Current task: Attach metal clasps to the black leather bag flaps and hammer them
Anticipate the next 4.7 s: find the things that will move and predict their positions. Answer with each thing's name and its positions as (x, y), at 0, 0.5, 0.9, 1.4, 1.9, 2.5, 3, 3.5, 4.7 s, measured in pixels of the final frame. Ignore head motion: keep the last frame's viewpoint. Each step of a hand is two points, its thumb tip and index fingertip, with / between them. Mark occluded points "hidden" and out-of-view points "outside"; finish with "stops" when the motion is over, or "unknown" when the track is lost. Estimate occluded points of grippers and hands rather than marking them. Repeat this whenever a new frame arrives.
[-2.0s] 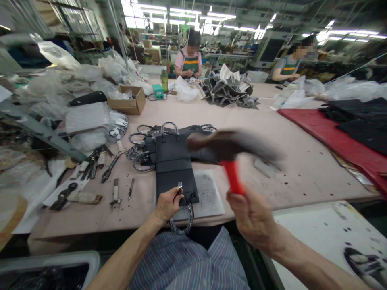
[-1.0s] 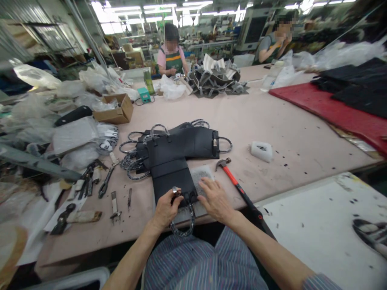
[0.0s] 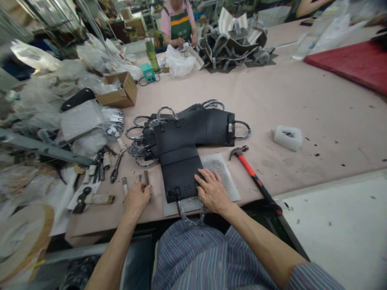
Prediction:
red-handled claw hammer: (253, 176) (253, 176) (253, 176) (253, 176) (253, 176) (253, 176) (253, 173) (246, 167) (234, 179)
two-pronged steel punch: (146, 179) (152, 187) stops
thin steel punch: (140, 179) (142, 183) (140, 177) (178, 182) (180, 182) (182, 182) (184, 183) stops
left hand: (149, 185)/(147, 189) (143, 186)/(139, 188) (147, 179)/(146, 182) (181, 184)/(182, 183) (182, 184)/(184, 184) (184, 185)/(186, 185) (185, 186)/(187, 186) stops
right hand: (201, 188)/(195, 177) (201, 187)/(195, 177) (201, 187)/(195, 177) (201, 187)/(195, 176) (200, 187)/(195, 176) (200, 187)/(195, 176) (248, 176)/(251, 171) (245, 176)/(244, 182) (241, 190)/(245, 196)

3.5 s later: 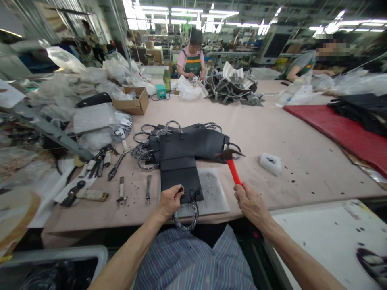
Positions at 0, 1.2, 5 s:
red-handled claw hammer: (237, 180) (226, 189) (243, 196)
thin steel punch: (181, 190) (181, 190) (140, 179)
left hand: (181, 193)/(185, 192) (182, 193)/(184, 193) (135, 187)/(139, 182)
right hand: (236, 187)/(235, 193) (231, 199)/(235, 205) (205, 190)/(203, 181)

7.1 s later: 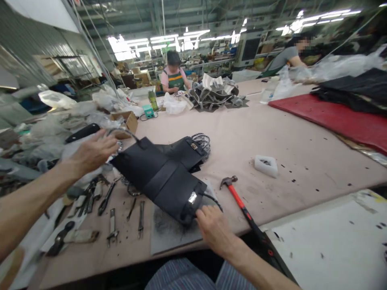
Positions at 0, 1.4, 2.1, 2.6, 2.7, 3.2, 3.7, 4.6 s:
black leather bag panel with metal clasp: (160, 179) (171, 185) stops
wide flat steel punch: (112, 226) (112, 226) (112, 226) (112, 226) (108, 222) (112, 230) (137, 219) (143, 222)
left hand: (112, 148)/(119, 148) (156, 212)/(158, 203) (135, 224)/(134, 227) (124, 218)/(121, 223) (117, 222)/(112, 228) (124, 218)/(118, 224) (152, 221)/(151, 217) (156, 228)/(155, 224)
right hand: (199, 217)/(198, 220) (178, 256)/(173, 241) (191, 219)/(189, 204) (192, 218)/(190, 204) (192, 218)/(190, 205) (191, 217)/(191, 205) (190, 227)/(179, 221) (190, 226)/(180, 216)

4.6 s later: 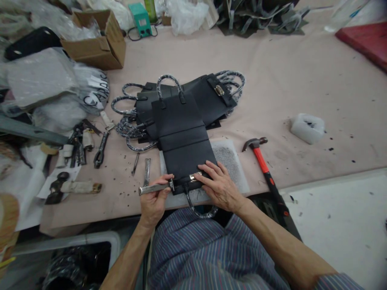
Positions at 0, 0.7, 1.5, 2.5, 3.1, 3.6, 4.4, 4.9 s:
wide flat steel punch: (155, 188) (163, 180) (176, 191) (186, 198) (187, 185) (188, 185) (199, 195) (186, 217)
left hand: (168, 188)/(167, 184) (169, 188)/(167, 184) (171, 192)/(170, 188) (172, 190)/(172, 187) (174, 187)/(175, 184) (173, 188)/(174, 184) (177, 185)/(179, 181) (177, 185)/(180, 179)
right hand: (205, 186)/(194, 176) (205, 187)/(196, 175) (206, 187)/(196, 174) (205, 187)/(196, 175) (205, 187)/(197, 175) (205, 186)/(197, 175) (205, 187)/(197, 175) (258, 172)/(265, 164)

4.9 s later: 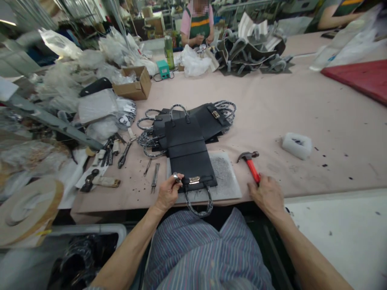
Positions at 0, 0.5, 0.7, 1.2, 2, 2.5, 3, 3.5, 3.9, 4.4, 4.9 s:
red-handled claw hammer: (258, 180) (250, 172) (244, 167) (227, 171) (255, 174) (258, 181) stops
wide flat steel punch: (177, 177) (177, 176) (177, 175) (178, 176) (177, 178) (174, 179) (165, 173) (195, 171) (195, 173) (199, 174) (201, 176)
left hand: (179, 183)/(181, 179) (178, 182)/(181, 178) (178, 183)/(182, 178) (178, 183)/(182, 177) (178, 183)/(182, 177) (179, 181)/(180, 178) (175, 176)/(175, 173) (204, 174)/(203, 171) (204, 175)/(203, 173) (208, 176)/(206, 174) (209, 177)/(208, 175)

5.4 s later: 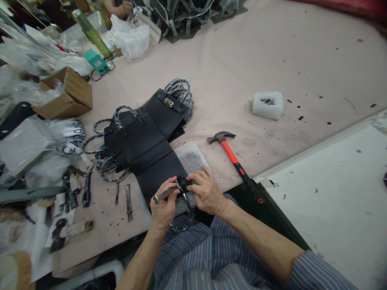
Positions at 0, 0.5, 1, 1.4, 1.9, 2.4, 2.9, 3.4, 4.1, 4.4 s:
red-handled claw hammer: (236, 164) (236, 164) (236, 164) (236, 164) (236, 164) (236, 164) (235, 162) (235, 167) (215, 197) (215, 197)
wide flat steel punch: (166, 193) (163, 191) (163, 190) (164, 187) (163, 184) (170, 186) (174, 182) (176, 180) (180, 182) (179, 181)
left hand: (176, 190)/(176, 186) (175, 188)/(174, 184) (175, 187)/(174, 184) (175, 185)/(175, 181) (174, 183)/(175, 181) (179, 184)/(179, 181) (179, 185)/(180, 181) stops
right hand: (196, 192)/(186, 191) (197, 192)/(186, 191) (197, 192)/(187, 190) (196, 192)/(187, 190) (198, 191)/(189, 191) (198, 191)/(189, 191) (228, 170)/(229, 160) (223, 166)/(230, 176) (209, 222)/(232, 229) (222, 221)/(235, 222)

